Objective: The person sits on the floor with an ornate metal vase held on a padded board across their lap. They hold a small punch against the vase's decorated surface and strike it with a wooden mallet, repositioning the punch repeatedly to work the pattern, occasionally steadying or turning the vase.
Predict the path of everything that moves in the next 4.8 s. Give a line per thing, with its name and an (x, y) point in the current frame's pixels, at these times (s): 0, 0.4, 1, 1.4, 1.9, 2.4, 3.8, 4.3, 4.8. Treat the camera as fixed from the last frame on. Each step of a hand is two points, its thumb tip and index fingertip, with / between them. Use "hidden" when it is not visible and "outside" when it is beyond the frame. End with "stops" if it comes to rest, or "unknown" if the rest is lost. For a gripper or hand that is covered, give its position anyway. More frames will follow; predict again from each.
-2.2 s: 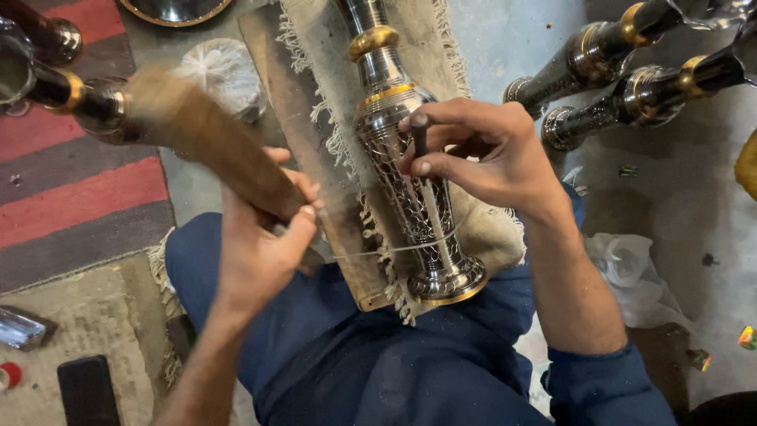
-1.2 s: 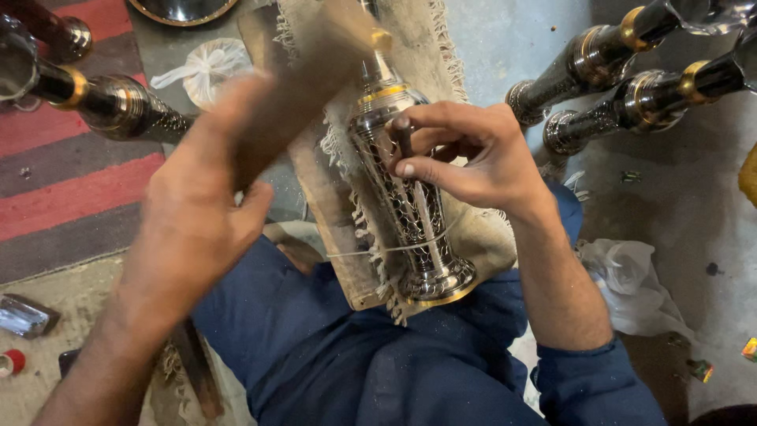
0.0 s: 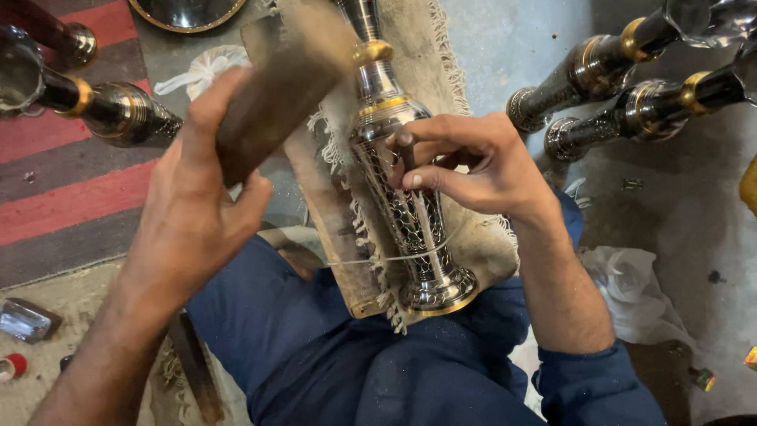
wooden mallet stick: (258, 116) (279, 135) (275, 150) (204, 174) (265, 168) (279, 145) (270, 139) (271, 105) (271, 120)
small dark metal punch: (410, 163) (413, 149) (404, 151) (429, 155) (413, 163) (409, 162) (409, 168) (410, 167) (406, 160)
left hand: (260, 169)/(235, 64) (257, 184)/(265, 89) (245, 187)/(273, 105) (299, 211)/(262, 162) (264, 224)/(250, 161) (244, 182)/(288, 97) (235, 166)/(293, 82) (258, 164)/(252, 45) (254, 186)/(252, 62)
right hand: (411, 179)/(398, 138) (416, 167)/(404, 123) (411, 168)/(405, 125) (426, 173)/(420, 130) (415, 183)/(412, 133) (408, 183)/(404, 136) (407, 188)/(397, 148) (411, 184)/(398, 142) (410, 175)/(395, 137)

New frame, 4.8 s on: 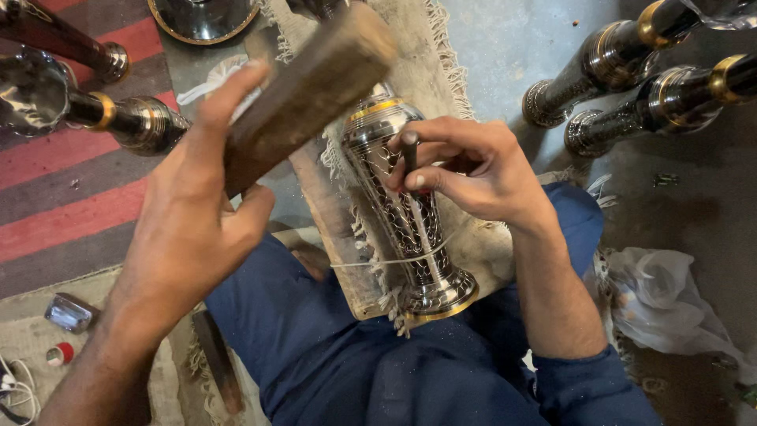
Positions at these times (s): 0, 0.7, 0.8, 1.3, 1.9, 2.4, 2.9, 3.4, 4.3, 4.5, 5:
wooden mallet stick: (270, 128) (242, 145) (260, 190) (316, 256) (312, 263) (320, 261) (301, 156) (294, 135) (318, 132) (301, 142) (303, 137)
small dark metal punch: (410, 162) (474, 112) (481, 127) (492, 164) (515, 158) (476, 159) (468, 164) (458, 166) (457, 170) (447, 174) (461, 172)
left hand: (259, 191)/(249, 73) (234, 206)/(221, 124) (267, 236)/(244, 172) (323, 274)/(311, 221) (448, 288)/(490, 263) (332, 281)/(317, 237) (291, 201)/(289, 141) (283, 155)/(323, 86) (290, 167)/(335, 75) (277, 176)/(318, 92) (285, 156)/(332, 71)
right hand: (415, 177)/(398, 139) (462, 127)/(465, 86) (473, 137)/(482, 92) (482, 172)/(498, 137) (502, 168)/(533, 123) (463, 168)/(481, 131) (455, 172)/(479, 140) (448, 176)/(468, 140) (441, 181)/(459, 145) (439, 186)/(453, 143) (447, 180)/(472, 145)

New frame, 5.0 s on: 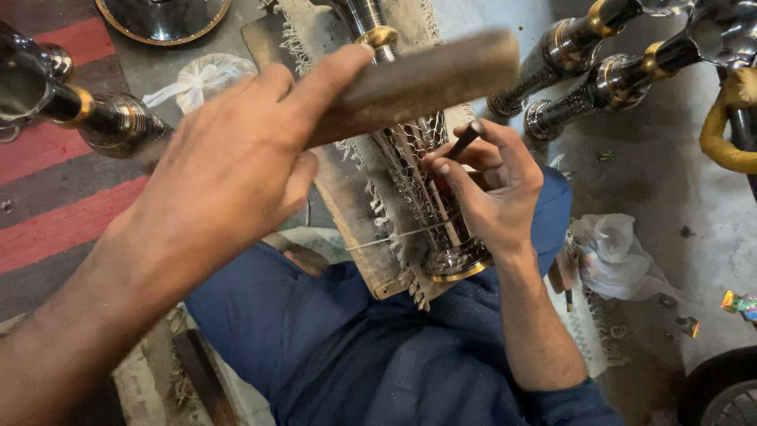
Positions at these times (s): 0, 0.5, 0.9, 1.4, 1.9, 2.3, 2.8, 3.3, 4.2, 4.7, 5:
wooden mallet stick: (337, 109) (319, 103) (331, 106) (351, 94) (314, 98) (306, 98) (334, 73) (302, 145) (321, 132) (307, 139) (312, 121)
small dark metal punch: (454, 150) (439, 147) (447, 146) (447, 146) (443, 145) (444, 145) (448, 144) (449, 150) stops
left hand: (301, 139)/(359, 47) (286, 133)/(335, 57) (291, 152)/(330, 48) (290, 132)/(348, 47) (294, 133)/(338, 48) (294, 123)/(338, 34) (290, 107)/(355, 40) (347, 203)/(323, 145) (309, 167)/(321, 85) (302, 151)/(328, 76) (304, 155)/(312, 66)
right hand: (441, 160)/(463, 124) (430, 165)/(436, 131) (435, 158)/(453, 121) (436, 157)/(451, 118) (433, 157)/(445, 118) (432, 157)/(445, 118) (437, 159)/(449, 121) (444, 165)/(447, 123) (443, 159)/(448, 118) (442, 162)/(444, 119) (446, 164)/(453, 117)

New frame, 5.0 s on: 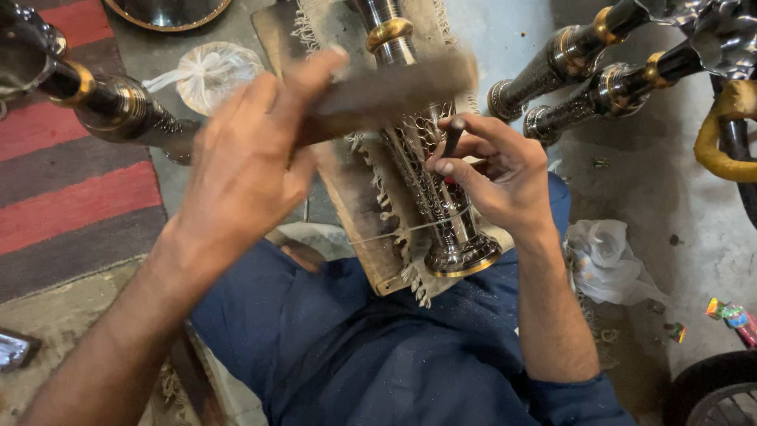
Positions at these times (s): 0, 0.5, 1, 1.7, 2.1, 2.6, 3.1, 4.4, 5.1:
wooden mallet stick: (322, 111) (314, 124) (300, 134) (300, 131) (297, 173) (263, 170) (308, 168) (320, 135) (318, 134)
small dark metal punch: (450, 148) (449, 149) (453, 146) (437, 153) (428, 150) (450, 151) (442, 154) (436, 155) (434, 157)
left hand: (310, 147)/(324, 56) (297, 139)/(338, 62) (285, 148)/(327, 81) (303, 164)/(315, 83) (292, 202)/(300, 129) (341, 208)/(313, 160) (303, 211)/(298, 142) (311, 167)/(325, 84) (301, 162)/(329, 93)
right hand: (449, 163)/(459, 116) (449, 164)/(463, 112) (447, 164)/(452, 117) (437, 171)/(432, 125) (434, 164)/(425, 122) (445, 171)/(442, 132) (439, 172)/(438, 128) (434, 175)/(434, 131) (432, 175)/(430, 132)

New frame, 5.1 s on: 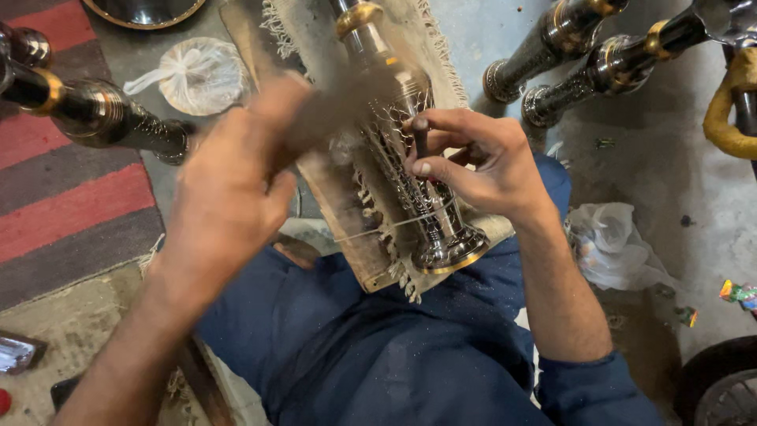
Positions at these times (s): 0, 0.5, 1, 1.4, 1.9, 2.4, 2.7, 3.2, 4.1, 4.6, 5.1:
wooden mallet stick: (296, 130) (282, 137) (255, 137) (241, 143) (206, 229) (286, 188) (259, 154) (295, 160) (287, 146) (278, 163) (286, 168)
small dark metal punch: (422, 147) (421, 146) (424, 146) (401, 162) (436, 144) (414, 149) (411, 148) (408, 148) (405, 149) (404, 151) (408, 146)
left hand: (282, 159)/(301, 87) (266, 160)/(292, 87) (321, 188)/(290, 112) (278, 179)/(260, 129) (314, 241)/(275, 200) (290, 231)/(264, 156) (281, 209)/(239, 129) (286, 202)/(274, 116) (278, 188)/(290, 112) (266, 191)/(271, 112) (276, 215)/(264, 139)
right hand: (422, 166)/(417, 120) (423, 167)/(417, 117) (425, 166)/(420, 117) (411, 178)/(395, 132) (439, 166)/(428, 125) (416, 170)/(408, 119) (413, 169)/(406, 123) (412, 169)/(405, 122) (412, 169)/(400, 122) stops

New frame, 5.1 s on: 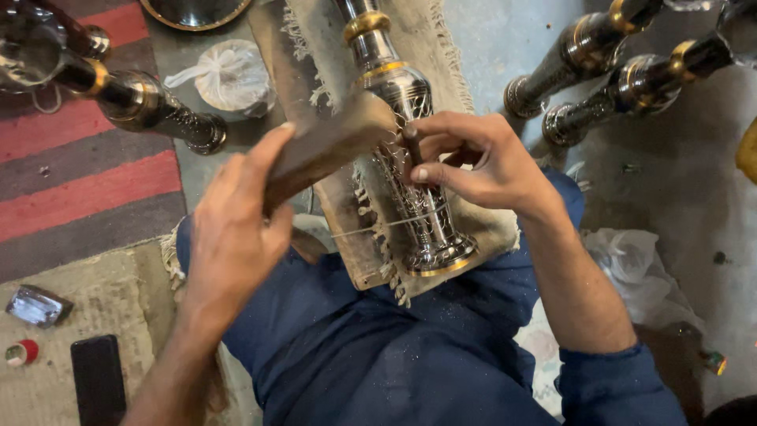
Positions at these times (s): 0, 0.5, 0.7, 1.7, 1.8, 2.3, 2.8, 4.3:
wooden mallet stick: (296, 163) (304, 184) (248, 167) (281, 200) (261, 187) (270, 174) (288, 180) (274, 179)
small dark metal punch: (415, 153) (402, 177) (390, 181) (397, 162) (396, 159) (398, 160) (402, 161) (407, 165)
left hand: (283, 208)/(277, 135) (282, 210)/(272, 146) (287, 214)/(264, 149) (289, 241)/(258, 174) (290, 228)/(249, 167) (290, 221)/(270, 141) (274, 213)/(268, 132) (259, 208)/(265, 133)
right hand: (419, 173)/(406, 131) (412, 185)/(391, 145) (410, 194)/(387, 161) (405, 180)/(386, 141) (406, 181)/(387, 138) (408, 178)/(390, 139) (408, 181)/(390, 145) (412, 183)/(389, 152)

